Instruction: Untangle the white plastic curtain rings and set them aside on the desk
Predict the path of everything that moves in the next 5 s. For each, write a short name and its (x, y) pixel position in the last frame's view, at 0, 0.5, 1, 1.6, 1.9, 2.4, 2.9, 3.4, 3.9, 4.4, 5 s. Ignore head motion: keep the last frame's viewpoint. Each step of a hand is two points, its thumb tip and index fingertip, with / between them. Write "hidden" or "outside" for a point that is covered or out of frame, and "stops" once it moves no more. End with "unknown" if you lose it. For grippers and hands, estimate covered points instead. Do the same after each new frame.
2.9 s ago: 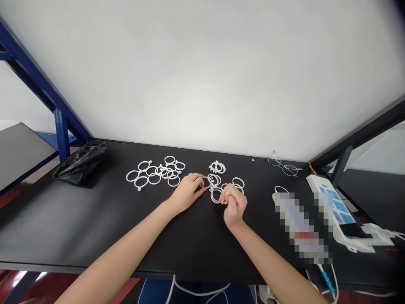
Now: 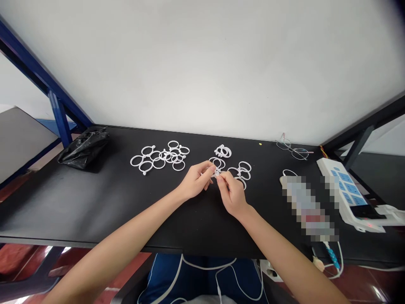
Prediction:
white plastic curtain ring: (213, 172) (213, 173) (213, 172) (186, 153) (183, 154) (172, 156) stops
left hand: (216, 166)/(214, 175) (216, 168)/(214, 176) (216, 167)/(215, 175) (194, 150)/(195, 150) (188, 148)/(192, 149) (186, 147)/(195, 147) (210, 172)/(216, 167) (211, 172)/(212, 173) (214, 171)/(213, 173) (214, 168)/(217, 154) (216, 169)/(214, 158)
right hand: (219, 178)/(217, 184) (219, 181)/(216, 187) (218, 178)/(218, 187) (220, 176)/(222, 185) (220, 176)/(222, 185) (220, 175)/(222, 184) (220, 176)/(222, 184) (220, 176)/(221, 184) (221, 175)/(223, 183) (217, 175)/(222, 161) (221, 174)/(220, 169)

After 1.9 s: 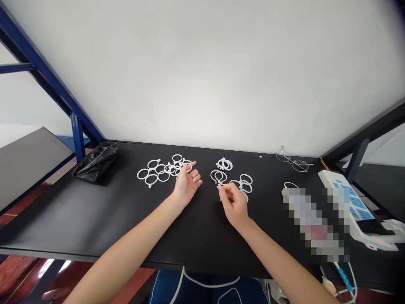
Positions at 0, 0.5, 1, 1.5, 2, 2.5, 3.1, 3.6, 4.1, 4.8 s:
white plastic curtain ring: (186, 168) (175, 170) stops
white plastic curtain ring: (216, 175) (216, 175) (216, 175) (214, 178) (216, 176) (214, 175) (212, 179) (211, 180) (212, 187) (211, 188)
left hand: (190, 162)/(195, 163) (188, 161)/(197, 161) (212, 184)/(217, 179) (212, 184)/(213, 186) (215, 184)/(214, 186) (215, 181)/(218, 167) (217, 182)/(215, 171) (220, 187)/(213, 174) (222, 198)/(216, 180) (217, 185)/(214, 189)
right hand: (221, 189)/(223, 197) (221, 188)/(223, 197) (221, 188)/(223, 197) (221, 189)/(222, 197) (221, 188)/(224, 196) (217, 188)/(223, 174) (222, 187)/(221, 182) (223, 186)/(219, 183) (223, 188)/(219, 186) (222, 190)/(221, 200)

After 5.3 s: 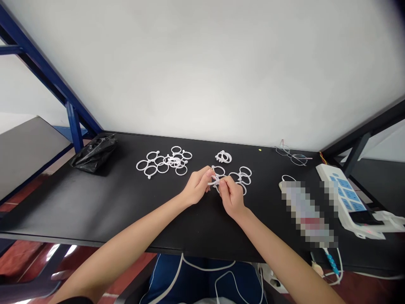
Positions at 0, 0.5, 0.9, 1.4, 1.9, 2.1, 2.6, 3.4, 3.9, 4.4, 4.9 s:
white plastic curtain ring: (213, 182) (213, 183) (213, 183) (213, 184) (213, 177) (195, 160) (195, 163) (194, 167) stops
left hand: (210, 170)/(214, 180) (211, 171)/(214, 181) (210, 170)/(214, 181) (212, 171)/(215, 182) (209, 162)/(214, 176) (189, 148)/(202, 162) (180, 152)/(193, 157) (216, 168)/(215, 172) (220, 172)/(220, 175) (219, 171)/(222, 172) (219, 172)/(222, 171)
right hand: (220, 182)/(220, 190) (220, 184)/(218, 191) (220, 184)/(218, 191) (220, 185)/(219, 193) (224, 182)/(220, 188) (219, 179)/(217, 179) (211, 181)/(208, 180) (220, 180)/(216, 179) (219, 179)/(218, 176) (218, 178)/(217, 173) (219, 177)/(215, 171)

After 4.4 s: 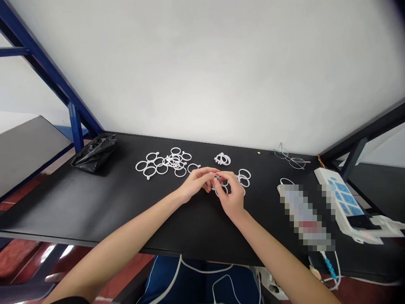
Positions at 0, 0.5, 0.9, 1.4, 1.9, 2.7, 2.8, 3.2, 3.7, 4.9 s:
white plastic curtain ring: (216, 177) (215, 176) (218, 174) (219, 177) (219, 177) (217, 178) (216, 176) (215, 177) (214, 177) (205, 181)
left hand: (217, 173)/(220, 174) (218, 174)/(221, 173) (215, 171)/(219, 169) (212, 168)/(218, 169) (213, 169)/(218, 171) (222, 186)/(220, 177) (220, 181)/(221, 174) (220, 183)/(222, 174) (219, 182)/(219, 176) (212, 168)/(206, 177)
right hand: (217, 180)/(216, 175) (217, 179)/(214, 173) (218, 178)/(217, 172) (219, 178)/(217, 174) (220, 178)/(218, 175) (225, 176)/(224, 179) (225, 177)/(224, 183) (226, 177)/(226, 188) (225, 178)/(226, 190) (212, 185)/(211, 179)

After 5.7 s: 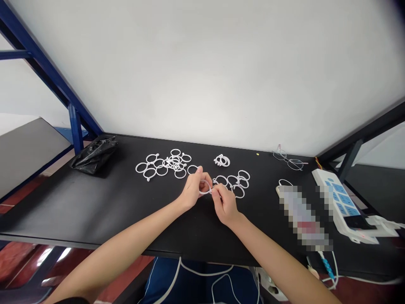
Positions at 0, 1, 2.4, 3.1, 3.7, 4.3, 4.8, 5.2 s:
white plastic curtain ring: (204, 187) (197, 168) (193, 166) (198, 162) stops
white plastic curtain ring: hidden hidden hidden hidden hidden hidden (224, 167) (238, 160)
bunch of white curtain rings: (221, 161) (221, 161) (221, 161) (221, 161) (223, 163) (225, 168) stops
left hand: (202, 167)/(210, 190) (194, 156)/(199, 169) (196, 162)/(199, 163) (193, 162)/(200, 164) (192, 158)/(198, 163) (194, 159)/(198, 164) stops
right hand: (214, 191)/(213, 198) (211, 196)/(214, 198) (210, 191)/(210, 191) (219, 186)/(217, 187) (222, 168)/(223, 168) (224, 169)/(226, 172) (224, 167)/(224, 172) (236, 163)/(233, 165)

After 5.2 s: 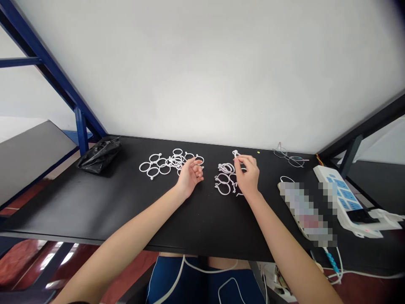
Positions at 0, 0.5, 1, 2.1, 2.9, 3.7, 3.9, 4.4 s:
white plastic curtain ring: (239, 157) (227, 159) (212, 168) (211, 173) (206, 178) (209, 181) stops
left hand: (197, 158)/(201, 163) (212, 164)/(218, 166) (214, 169)/(217, 160) (211, 175)/(218, 168) (211, 179)/(206, 181) (208, 183)/(206, 187) stops
right hand: (237, 159)/(233, 162) (226, 165)/(224, 166) (213, 174)/(210, 176) (212, 176)/(208, 174) (212, 177)/(211, 178) (212, 177)/(217, 189) stops

